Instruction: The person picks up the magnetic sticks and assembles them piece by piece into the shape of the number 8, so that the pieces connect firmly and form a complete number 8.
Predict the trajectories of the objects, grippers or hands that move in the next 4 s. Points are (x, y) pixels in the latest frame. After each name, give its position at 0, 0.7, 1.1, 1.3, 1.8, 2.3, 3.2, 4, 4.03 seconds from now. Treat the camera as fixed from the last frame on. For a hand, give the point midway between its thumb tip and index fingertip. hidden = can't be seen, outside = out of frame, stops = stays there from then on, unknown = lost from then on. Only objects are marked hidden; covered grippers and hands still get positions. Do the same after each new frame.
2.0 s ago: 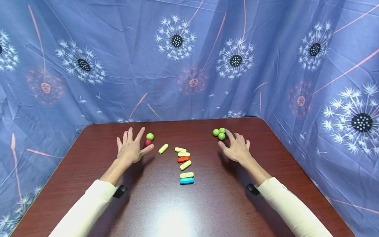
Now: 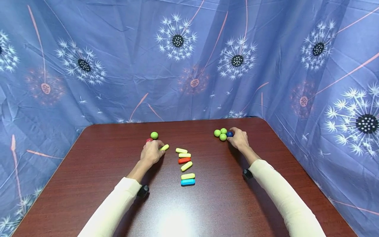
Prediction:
yellow magnetic stick: (164, 148) (164, 148) (165, 146) (167, 144) (176, 142) (182, 143) stops
blue ball: (230, 134) (231, 134) (231, 131) (222, 132) (199, 139) (195, 141) (192, 141) stops
left hand: (163, 150) (163, 150) (163, 148) (165, 146) (175, 144) (181, 144) (181, 143) (176, 142) (176, 142)
right hand: (230, 134) (231, 134) (230, 131) (222, 132) (198, 140) (193, 143) (190, 143) stops

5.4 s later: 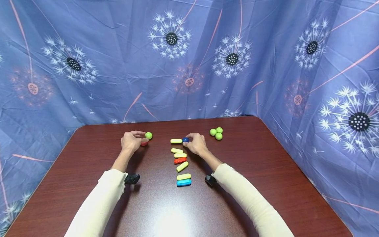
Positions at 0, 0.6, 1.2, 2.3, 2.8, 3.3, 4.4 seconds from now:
red ball: (144, 142) (144, 141) (159, 142) (167, 141) stops
left hand: (144, 137) (144, 140) (160, 141) (167, 139) stops
right hand: (184, 141) (184, 141) (184, 141) (184, 141) (184, 141) (184, 140) (175, 148)

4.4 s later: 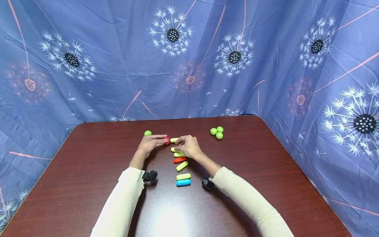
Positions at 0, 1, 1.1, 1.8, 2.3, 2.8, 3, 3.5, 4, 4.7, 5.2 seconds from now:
yellow magnetic stick: (175, 150) (176, 148) (176, 148) (175, 146) (172, 147) (171, 147) (171, 147) (170, 147) (168, 148) stops
right hand: (174, 147) (176, 149) (175, 149) (174, 146) (170, 145) (169, 144) (168, 145) (168, 148) (166, 149) (166, 150) (174, 137)

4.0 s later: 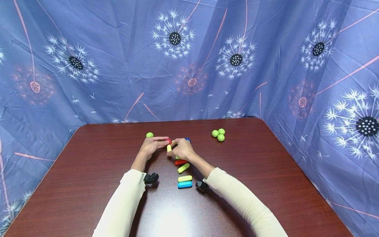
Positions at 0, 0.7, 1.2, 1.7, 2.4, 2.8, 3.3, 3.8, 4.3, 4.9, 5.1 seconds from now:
left hand: (168, 140) (168, 140) (168, 141) (168, 141) (168, 141) (167, 140) (168, 141) (164, 138) (150, 133) (148, 136) (149, 136)
right hand: (168, 151) (168, 151) (175, 139) (174, 140) (169, 142) stops

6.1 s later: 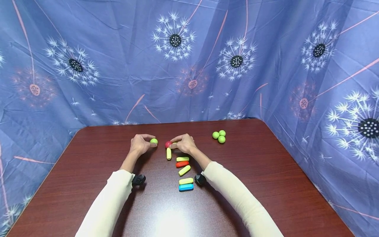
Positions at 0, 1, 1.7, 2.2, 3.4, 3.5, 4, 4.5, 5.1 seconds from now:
green ball: (154, 142) (164, 162) (169, 162) (168, 162) (170, 159) stops
left hand: (154, 141) (165, 164) (169, 165) (170, 164) (172, 161) (173, 161) (173, 157) stops
right hand: (169, 145) (169, 145) (169, 145) (169, 145) (175, 138) (176, 139) (179, 147) (182, 157) (184, 159)

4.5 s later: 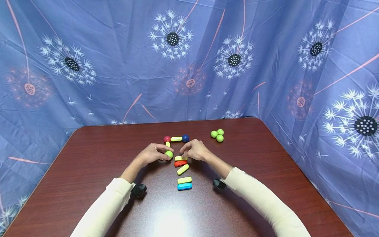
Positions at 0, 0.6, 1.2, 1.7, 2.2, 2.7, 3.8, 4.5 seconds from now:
right hand: (181, 156) (183, 158) (183, 158) (182, 158) (181, 156) (181, 156) (189, 149) (217, 137)

